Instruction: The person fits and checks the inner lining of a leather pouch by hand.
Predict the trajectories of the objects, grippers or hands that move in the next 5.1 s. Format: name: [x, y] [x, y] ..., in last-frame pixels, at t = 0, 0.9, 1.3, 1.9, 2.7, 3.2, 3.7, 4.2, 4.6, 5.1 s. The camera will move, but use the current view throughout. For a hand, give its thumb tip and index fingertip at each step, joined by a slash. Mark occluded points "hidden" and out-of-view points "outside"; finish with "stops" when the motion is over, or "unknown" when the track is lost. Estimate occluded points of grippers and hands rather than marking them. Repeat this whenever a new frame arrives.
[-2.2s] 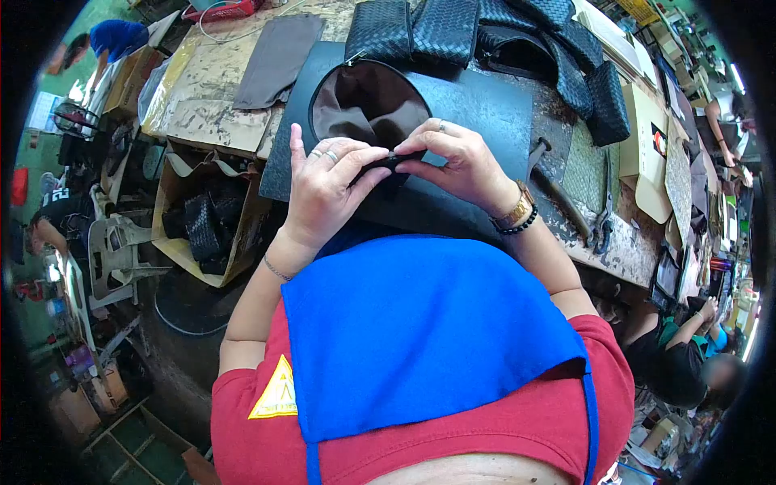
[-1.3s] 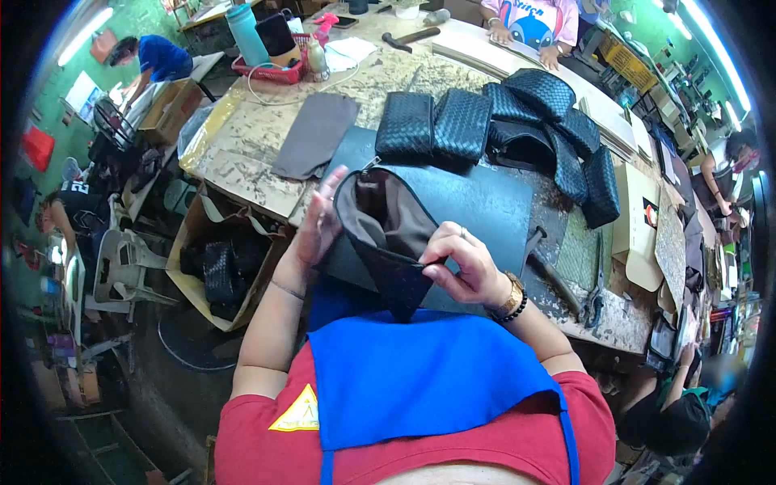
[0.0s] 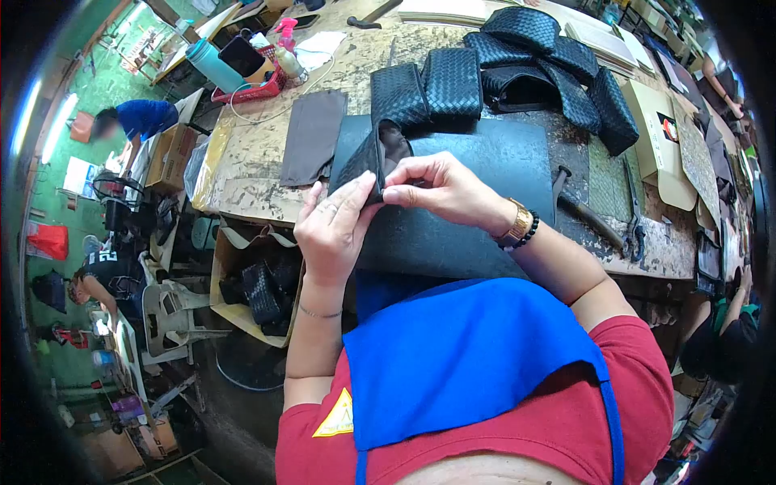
black woven leather pouch: [367, 164] [241, 296] [343, 191] [350, 184] [250, 298] [256, 294] stops
left hand: [374, 201]/[372, 175] [222, 318]/[217, 321] [332, 233]/[330, 212] [345, 233]/[350, 212] [230, 303]/[216, 323] unknown
right hand: [388, 197]/[381, 197] [399, 101]/[412, 78] [351, 238]/[352, 221] [378, 238]/[375, 228] [470, 167]/[467, 165] [467, 164]/[468, 162] [465, 164]/[465, 161] [466, 167]/[465, 164] [465, 151]/[465, 147] [661, 114]/[666, 95]

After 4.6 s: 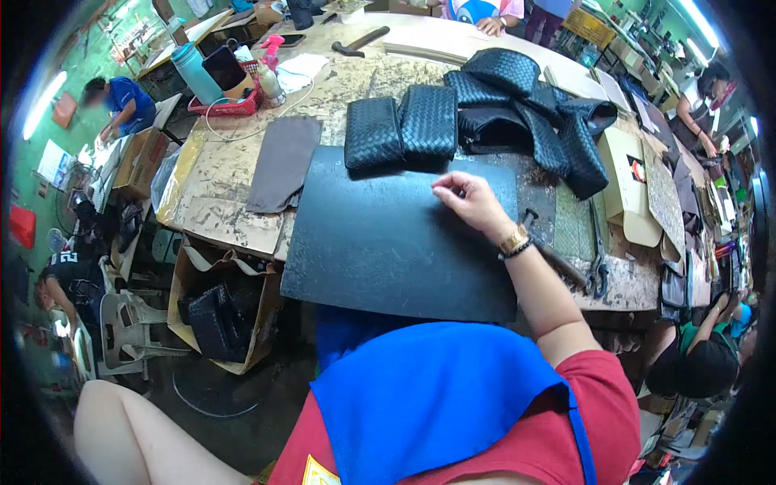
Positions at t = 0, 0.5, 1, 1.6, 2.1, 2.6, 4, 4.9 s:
black woven leather pouch: [372, 135] [372, 135] [372, 135] [372, 135] [372, 135] [372, 135] [357, 145] [358, 234]
right hand: [436, 192]/[436, 187] [641, 174]/[648, 159] unknown

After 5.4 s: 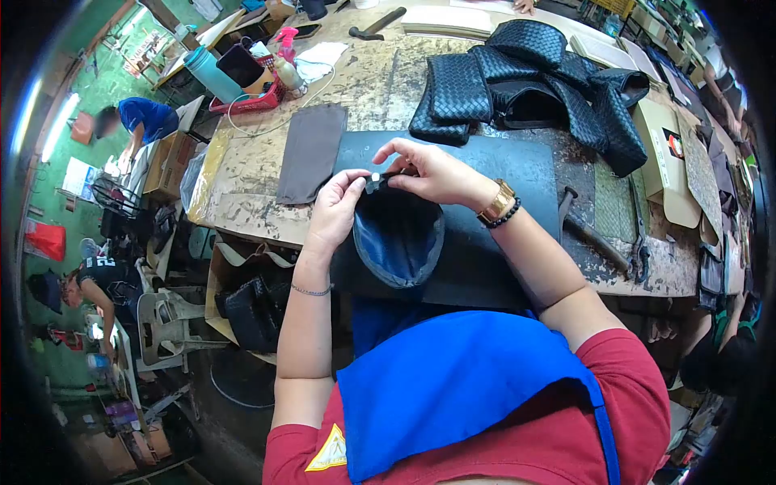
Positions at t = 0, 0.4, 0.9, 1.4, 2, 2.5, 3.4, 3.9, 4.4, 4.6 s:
black woven leather pouch: [398, 236] [401, 238] [401, 238] [408, 250] [392, 258] [392, 236] [400, 222] stops
brown fabric lining: [310, 152] [310, 152] [310, 152] [310, 152] [310, 152] [310, 152] [300, 152] [369, 5] [388, 116] [381, 114]
left hand: [360, 182]/[367, 174] [365, 189]/[369, 180] [376, 195]/[372, 183] [368, 219]/[345, 160] [366, 226]/[358, 204] [353, 173]/[355, 168] [291, 169]/[298, 165] [301, 165]/[293, 152] [345, 105]/[339, 85] [368, 99]/[326, 66]
right hand: [390, 186]/[379, 166] [393, 193]/[390, 182] [397, 200]/[391, 197] [393, 199]/[386, 168] [385, 210]/[372, 202] [394, 172]/[381, 164] [315, 144]/[315, 140] [381, 5]/outside [405, 77]/[392, 76] [417, 86]/[428, 57]

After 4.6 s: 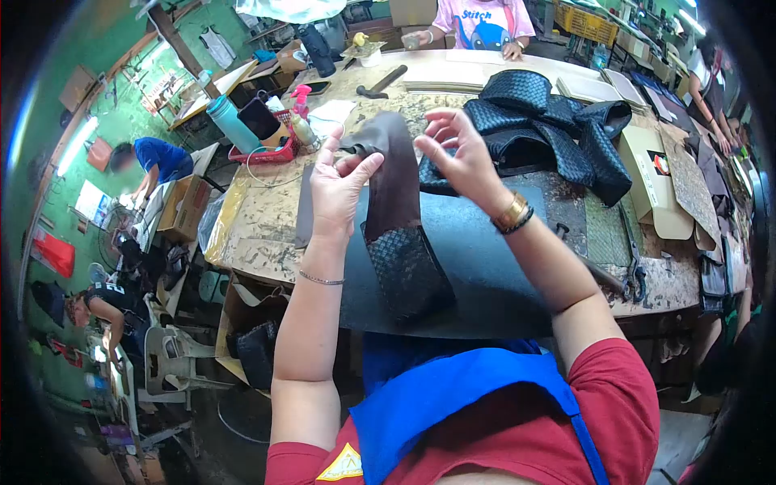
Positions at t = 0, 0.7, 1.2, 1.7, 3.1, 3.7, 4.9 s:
brown fabric lining: [388, 170] [409, 143] [420, 117] [396, 120] [460, 145] [363, 205] [398, 253]
left hand: [377, 157]/[341, 128] [394, 143]/[378, 109] [395, 132]/[393, 127] [372, 132]/[383, 123] [384, 204]/[383, 183] [350, 243]/[343, 207] [373, 248]/[371, 231]
right hand: [417, 145]/[425, 118] [416, 147]/[414, 145] [410, 113]/[424, 100] [400, 125]/[416, 108] [474, 130]/[465, 119] [378, 211]/[370, 190] [404, 260]/[412, 254]

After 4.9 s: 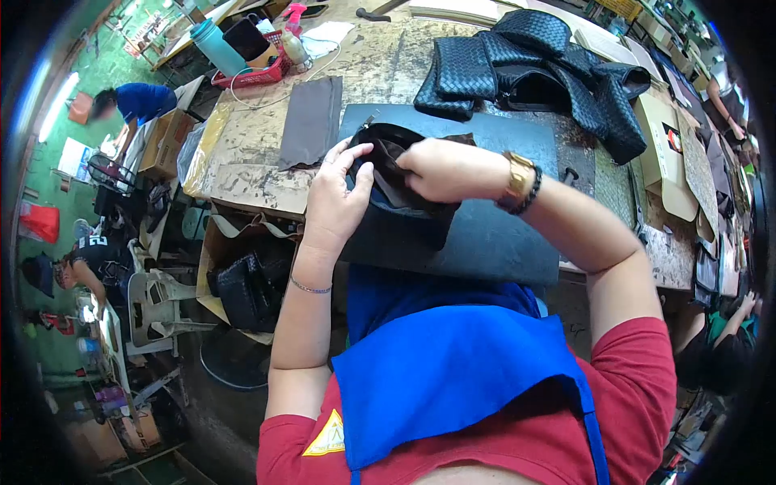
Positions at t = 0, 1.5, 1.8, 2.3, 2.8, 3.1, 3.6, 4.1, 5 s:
brown fabric lining: [398, 172] [406, 184] [409, 179] [410, 182] stops
left hand: [368, 165]/[366, 146] [370, 170]/[362, 166] [371, 166]/[362, 164] [365, 168]/[359, 161] [369, 166]/[360, 168] [377, 170]/[367, 168] [368, 159]/[362, 163] [365, 158]/[357, 165] [365, 158]/[360, 160]
right hand: [403, 182]/[411, 176] [393, 158]/[384, 132] [393, 156]/[392, 143] [390, 150]/[391, 141] [390, 149]/[391, 143] [398, 151]/[405, 148] [393, 150]/[400, 146] [389, 151]/[398, 145] [393, 146]/[400, 126]

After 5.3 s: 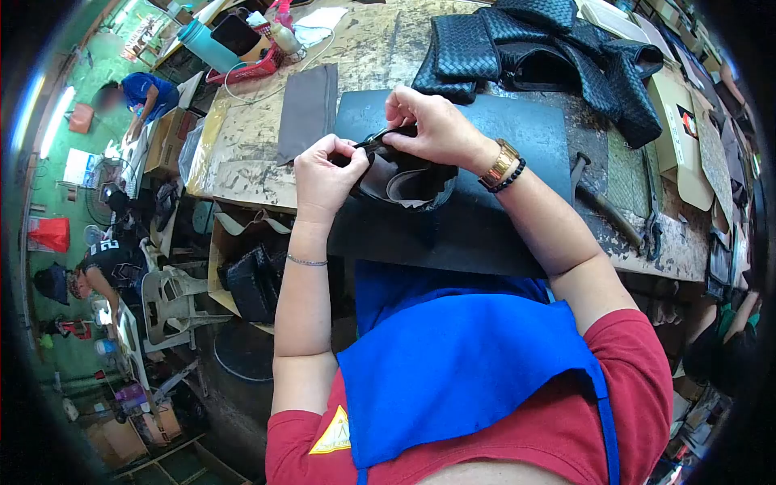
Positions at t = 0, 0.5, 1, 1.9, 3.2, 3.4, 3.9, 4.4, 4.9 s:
black woven leather pouch: [403, 188] [414, 189] [390, 147] [394, 190] [384, 199] stops
brown fabric lining: [404, 178] [418, 181] [391, 140] [398, 194] [388, 192] stops
left hand: [361, 150]/[351, 159] [368, 143]/[345, 131] [352, 158]/[332, 136] [381, 151]/[349, 114] [343, 161]/[342, 158] [344, 153]/[345, 156] [346, 153]/[343, 161] stops
right hand: [386, 139]/[392, 116] [389, 140]/[377, 121] [453, 119]/[447, 117] [398, 148]/[383, 119] [374, 145]/[384, 140] [369, 137]/[381, 138] [369, 144]/[381, 144] stops

